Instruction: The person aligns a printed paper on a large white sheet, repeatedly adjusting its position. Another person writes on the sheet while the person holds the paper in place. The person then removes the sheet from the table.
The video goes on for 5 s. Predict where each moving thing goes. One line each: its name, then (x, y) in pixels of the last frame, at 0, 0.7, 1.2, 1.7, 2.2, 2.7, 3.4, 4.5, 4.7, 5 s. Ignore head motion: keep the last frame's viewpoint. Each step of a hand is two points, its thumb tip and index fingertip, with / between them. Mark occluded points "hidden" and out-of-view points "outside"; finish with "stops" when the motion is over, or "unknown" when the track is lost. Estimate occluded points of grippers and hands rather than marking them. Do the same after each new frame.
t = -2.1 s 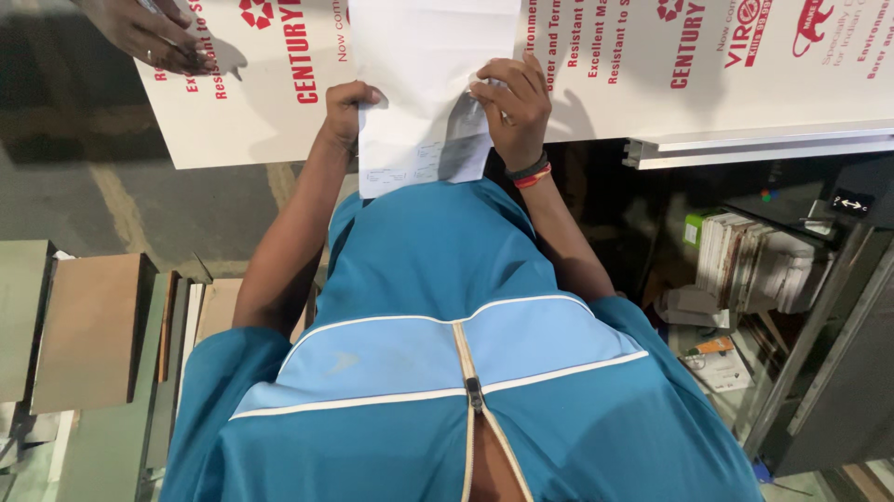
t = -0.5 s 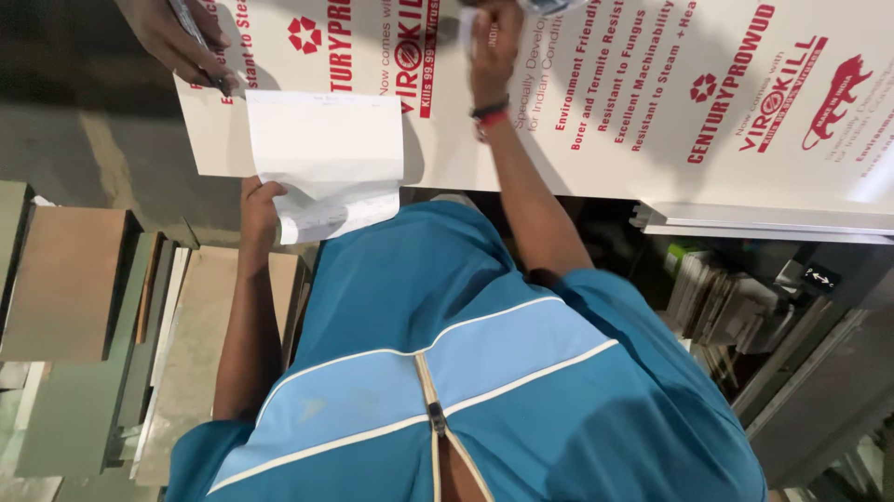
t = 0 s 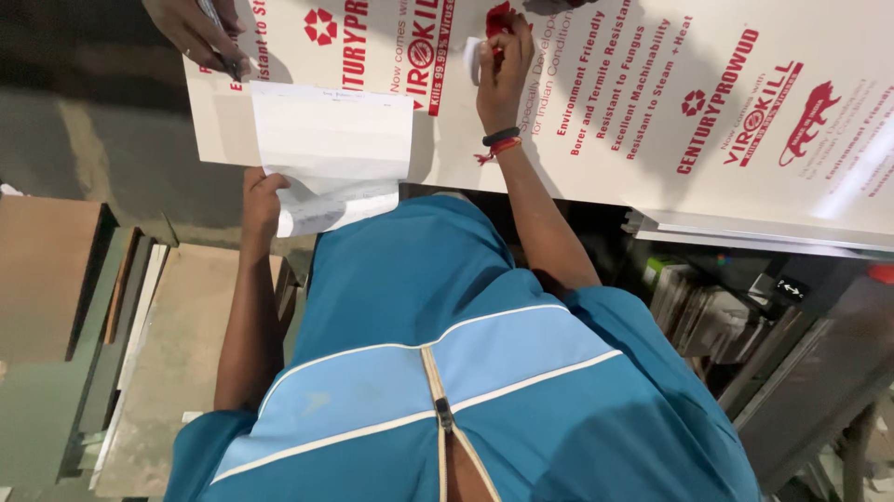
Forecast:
white printed paper sheet: (332, 153) (341, 160) (338, 163) (331, 170) (329, 159) (324, 167) (385, 196) (403, 196) stops
small white label sticker: (472, 59) (458, 58) (459, 45) stops
left hand: (281, 182)/(287, 183) (290, 187)/(300, 183) (289, 189)/(294, 192) (284, 196)/(289, 196) (283, 190)/(287, 190) (277, 198)/(280, 199) (330, 206)/(340, 191) (348, 202)/(366, 198) stops
right hand: (484, 49)/(488, 48) (473, 32)/(497, 19) (442, 64)/(489, 18) (462, 59)/(508, 18) (452, 18)/outside (473, 30)/outside (493, 131)/(520, 97) stops

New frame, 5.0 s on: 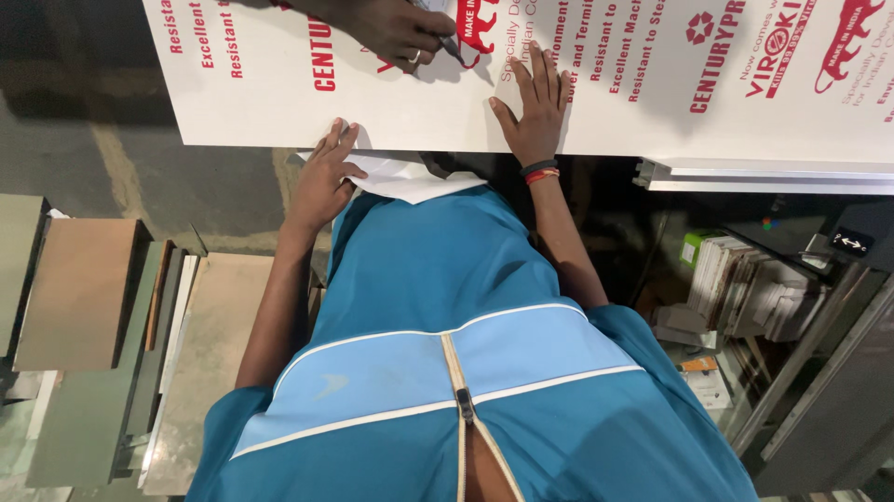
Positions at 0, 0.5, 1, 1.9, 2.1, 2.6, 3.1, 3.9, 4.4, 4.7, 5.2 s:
white printed paper sheet: (400, 177) (399, 176) (398, 180) (401, 178) (397, 180) (381, 199) (399, 191) (399, 189) (388, 188) stops
left hand: (344, 184)/(364, 180) (345, 185)/(362, 181) (345, 187)/(361, 183) (344, 187)/(361, 184) (342, 187)/(359, 185) (321, 215)/(346, 209) (346, 204)/(363, 200) (347, 207)/(364, 197) (337, 213)/(354, 205) stops
right hand: (489, 98)/(514, 61) (491, 99)/(515, 61) (490, 100)/(514, 62) (492, 100)/(516, 62) (492, 104)/(517, 66) (481, 141)/(487, 117) (511, 130)/(510, 124) (520, 110)/(517, 112) (527, 98)/(520, 101) stops

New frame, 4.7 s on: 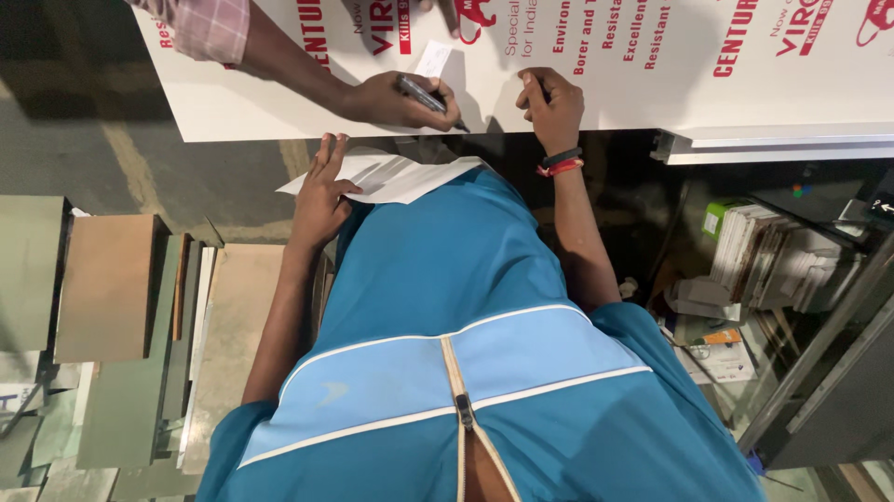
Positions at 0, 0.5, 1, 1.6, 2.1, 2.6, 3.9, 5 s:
white printed paper sheet: (388, 177) (388, 178) (389, 178) (387, 179) (384, 182) (366, 186) (365, 185) (362, 176)
left hand: (340, 205)/(357, 196) (340, 201)/(358, 195) (343, 203)/(359, 196) (344, 203)/(358, 198) (345, 201)/(357, 198) (325, 203)/(332, 200) (323, 217)/(335, 204) (319, 215)/(328, 194)
right hand: (527, 73)/(521, 77) (529, 72)/(522, 77) (527, 72)/(521, 76) (529, 71)/(522, 74) (534, 72)/(524, 74) (530, 71)/(521, 72) (474, 105)/(462, 73) (444, 111)/(440, 99)

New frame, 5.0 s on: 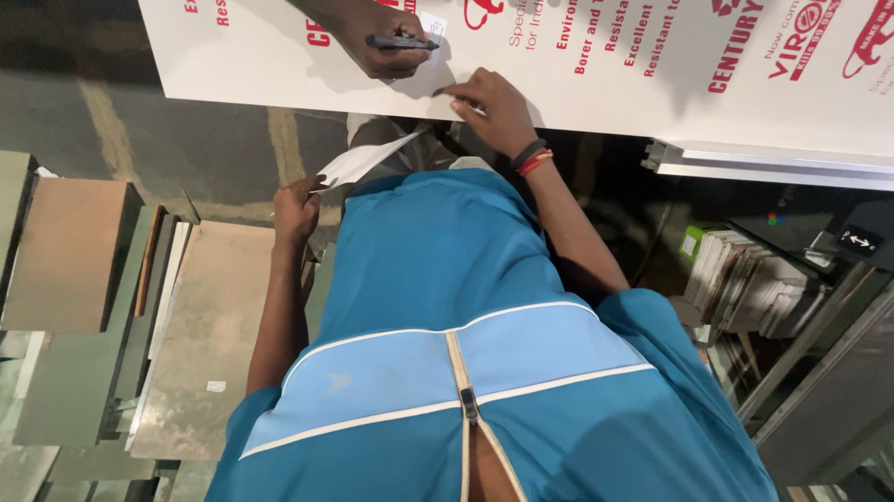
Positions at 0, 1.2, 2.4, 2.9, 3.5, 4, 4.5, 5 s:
white printed paper sheet: (360, 160) (312, 167) (304, 183) (296, 174) (302, 177) (304, 191) (299, 184) (298, 178)
left hand: (313, 197)/(324, 176) (304, 206)/(308, 193) (303, 202)/(307, 188) (301, 197)/(301, 187) (309, 199)/(301, 185) (313, 210)/(308, 197) (310, 201)/(305, 185) (311, 193)/(309, 173)
right hand: (454, 103)/(451, 90) (547, 66)/(536, 69) (557, 70)/(545, 76) (545, 67)/(537, 72) (544, 80)/(534, 84) (536, 86)/(527, 87) (531, 89)/(518, 94) (529, 90)/(516, 91)

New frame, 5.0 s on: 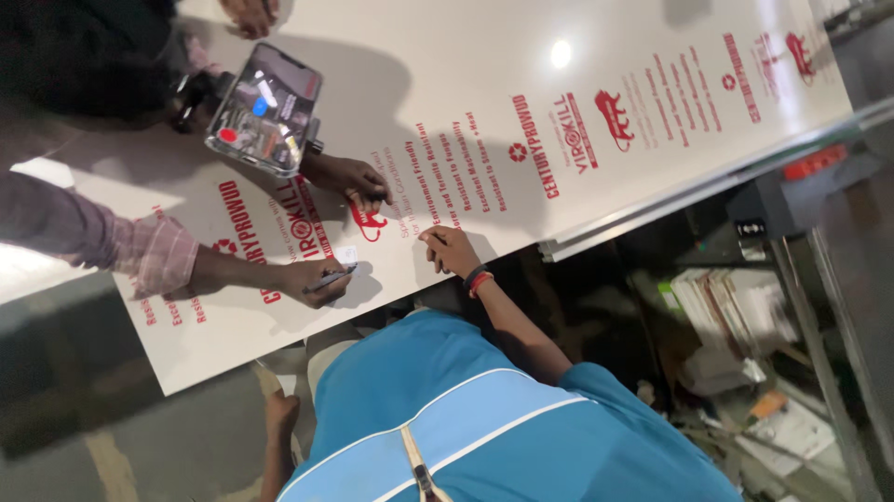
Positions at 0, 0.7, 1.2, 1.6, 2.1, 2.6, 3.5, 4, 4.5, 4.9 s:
white printed paper sheet: (284, 382) (301, 383) (312, 372) (309, 372) (305, 378) (304, 360) (308, 361) (307, 361) (295, 379) (303, 400)
left hand: (297, 389)/(294, 374) (314, 368)/(309, 370) (324, 356)/(321, 360) (321, 355)/(318, 357) (321, 353)/(313, 352) (317, 347)/(309, 349) (317, 359)/(314, 355) (315, 363)/(314, 357) (296, 394)/(296, 387) (288, 418)/(293, 409)
right hand: (426, 237)/(420, 242) (428, 237)/(422, 243) (434, 231)/(430, 238) (435, 231)/(430, 237) (434, 236)/(429, 241) (431, 220)/(427, 226) stops

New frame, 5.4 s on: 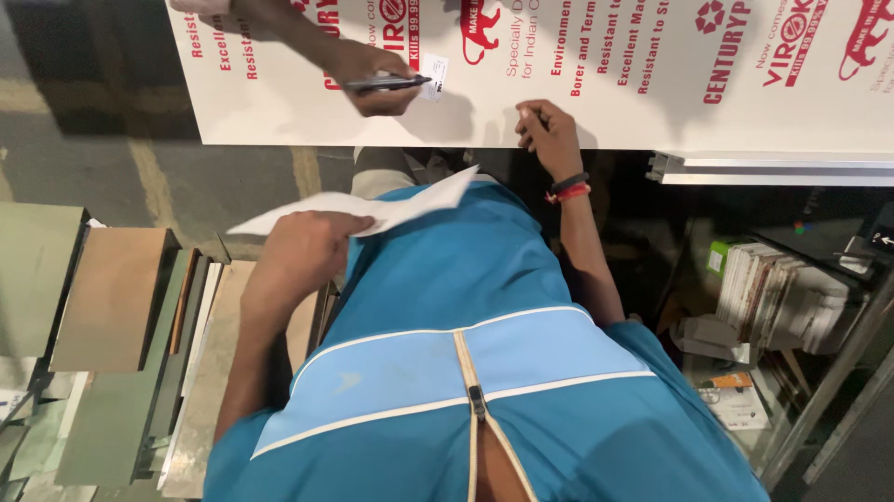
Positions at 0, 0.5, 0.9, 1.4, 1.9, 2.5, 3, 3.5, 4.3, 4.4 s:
white printed paper sheet: (366, 209) (428, 205) (420, 200) (421, 194) (421, 194) (421, 194) (423, 194) (424, 194) (516, 168) (518, 183)
left hand: (339, 234)/(369, 219) (386, 225)/(417, 213) (379, 220)/(413, 210) (379, 215)/(411, 205) (380, 213)/(411, 204) (382, 213)/(413, 204) (383, 212)/(414, 203) (383, 212)/(412, 203) (420, 218)/(458, 198) (424, 217)/(461, 196)
right hand: (525, 110)/(518, 110) (525, 123)/(517, 121) (530, 118)/(523, 124) (532, 119)/(524, 124) (536, 117)/(527, 124) (538, 116)/(529, 124) (541, 114)/(531, 125) (542, 114)/(532, 126) (522, 199)/(514, 170) (535, 194)/(523, 179)

